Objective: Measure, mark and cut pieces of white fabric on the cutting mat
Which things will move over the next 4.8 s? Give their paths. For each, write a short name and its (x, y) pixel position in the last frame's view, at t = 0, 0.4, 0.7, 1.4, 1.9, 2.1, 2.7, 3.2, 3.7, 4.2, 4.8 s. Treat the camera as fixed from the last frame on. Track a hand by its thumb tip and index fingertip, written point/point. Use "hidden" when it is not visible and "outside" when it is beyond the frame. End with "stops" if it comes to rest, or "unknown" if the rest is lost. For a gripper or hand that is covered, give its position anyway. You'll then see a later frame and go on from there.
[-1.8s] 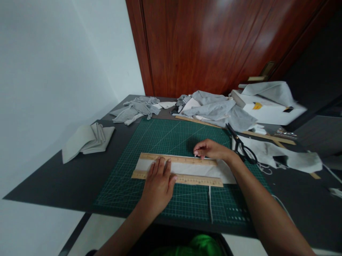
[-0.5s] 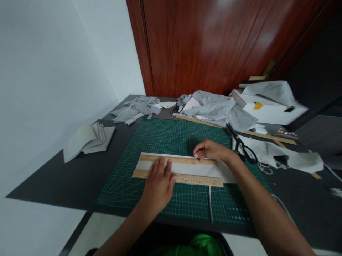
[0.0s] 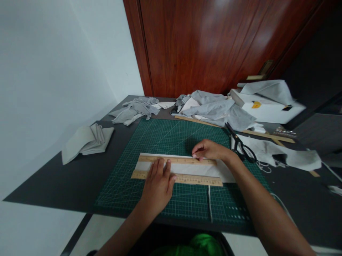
white fabric strip: (185, 169) (185, 169) (185, 169) (185, 169) (185, 169) (185, 169) (185, 169) (185, 169) (184, 173) (172, 183) (186, 211)
narrow wooden ruler: (178, 160) (178, 160) (178, 160) (178, 160) (178, 160) (178, 160) (181, 149) (193, 139) stops
wide wooden ruler: (177, 178) (177, 178) (177, 178) (177, 178) (177, 178) (177, 178) (177, 178) (178, 176) (187, 153) (179, 159) (180, 167)
pink tailor's chalk: (194, 156) (195, 155) (195, 155) (197, 138) (207, 132) hidden hidden hidden hidden hidden hidden
left hand: (172, 176)/(171, 162) (172, 176)/(170, 162) (172, 177)/(170, 162) (172, 176)/(171, 162) (179, 182)/(178, 169) (178, 181)/(179, 176) (175, 181)/(180, 178) (175, 180)/(175, 181) (177, 177)/(169, 176) (181, 186)/(173, 187) (181, 199)/(170, 199)
right hand: (192, 158)/(195, 160) (193, 156)/(195, 159) (193, 156)/(195, 158) (195, 137)/(202, 139) (206, 123)/(208, 131) (191, 137)/(195, 140) (194, 150)/(195, 150) (188, 181)/(188, 174) (191, 156)/(193, 156) (186, 163)/(188, 162) (187, 174)/(186, 170)

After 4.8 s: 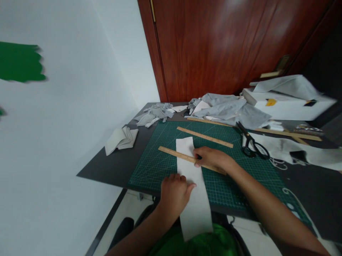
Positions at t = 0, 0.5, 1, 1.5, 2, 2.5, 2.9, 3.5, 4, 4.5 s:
white fabric strip: (193, 183) (193, 175) (186, 175) stops
left hand: (192, 184)/(183, 184) (207, 188)/(196, 176) (207, 188)/(195, 167) (208, 187)/(196, 169) (176, 164)/(178, 159) (175, 161)/(178, 158) (174, 161)/(179, 158) (174, 162)/(179, 159) (180, 165)/(179, 159) (179, 165)/(179, 159)
right hand: (198, 165)/(197, 162) (198, 159)/(198, 159) (198, 158)/(201, 159) (199, 160)/(200, 160) (198, 160)/(198, 160) (197, 160)/(196, 161) (197, 160)/(196, 161) (207, 163)/(205, 160) (202, 163)/(204, 160) (203, 162)/(204, 160)

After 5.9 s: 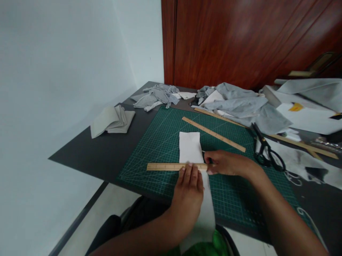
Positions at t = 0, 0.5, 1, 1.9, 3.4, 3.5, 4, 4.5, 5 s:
wide wooden ruler: (194, 167) (195, 167) (198, 175) stops
pink tailor's chalk: hidden hidden hidden hidden (207, 147) (207, 146) (201, 145) (186, 165) (188, 166)
left hand: (202, 187)/(200, 173) (219, 212)/(204, 173) (229, 239)/(209, 182) stops
right hand: (210, 171)/(209, 167) (200, 157)/(194, 147) (201, 161)/(203, 157) (201, 161)/(204, 155) (205, 152)/(204, 152) (203, 150)/(203, 150) (198, 145)/(199, 150) (188, 163)/(185, 167) (189, 164)/(188, 170)

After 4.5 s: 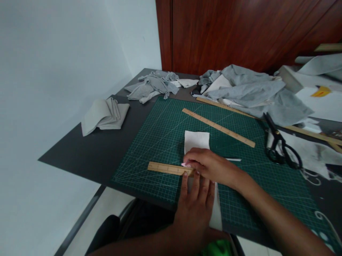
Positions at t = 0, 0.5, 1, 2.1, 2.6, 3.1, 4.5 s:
pink tailor's chalk: (186, 164) (188, 166) (186, 167) hidden (205, 170) (208, 172) (229, 143)
left hand: (232, 241)/(212, 180) (233, 243)/(212, 180) (229, 237)/(212, 181) (219, 223)/(212, 180) (220, 226)/(212, 179) stops
right hand: (189, 163)/(184, 167) (190, 163)/(188, 170) (191, 165)/(185, 171) (200, 169)/(196, 176) (210, 167)/(204, 174) (211, 172)/(208, 178) (223, 141)/(221, 141)

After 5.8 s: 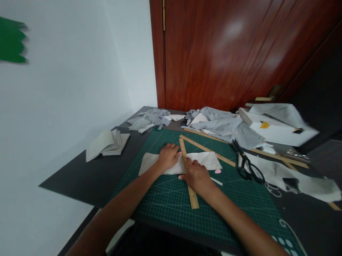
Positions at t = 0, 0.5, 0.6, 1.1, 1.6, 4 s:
wide wooden ruler: (188, 169) (191, 168) (192, 168) (189, 169) (199, 153) (214, 150)
black scissors: (246, 161) (246, 161) (246, 161) (246, 161) (246, 161) (262, 159)
left hand: (181, 152)/(179, 151) (185, 161)/(180, 154) (184, 161)/(180, 154) (180, 154)/(179, 156) (178, 152)/(174, 154) (184, 168)/(184, 154)
right hand: (181, 176)/(186, 160) (192, 172)/(195, 168) (192, 168)/(197, 169) (187, 171)/(196, 170) (200, 158)/(203, 161) (261, 153)/(261, 159)

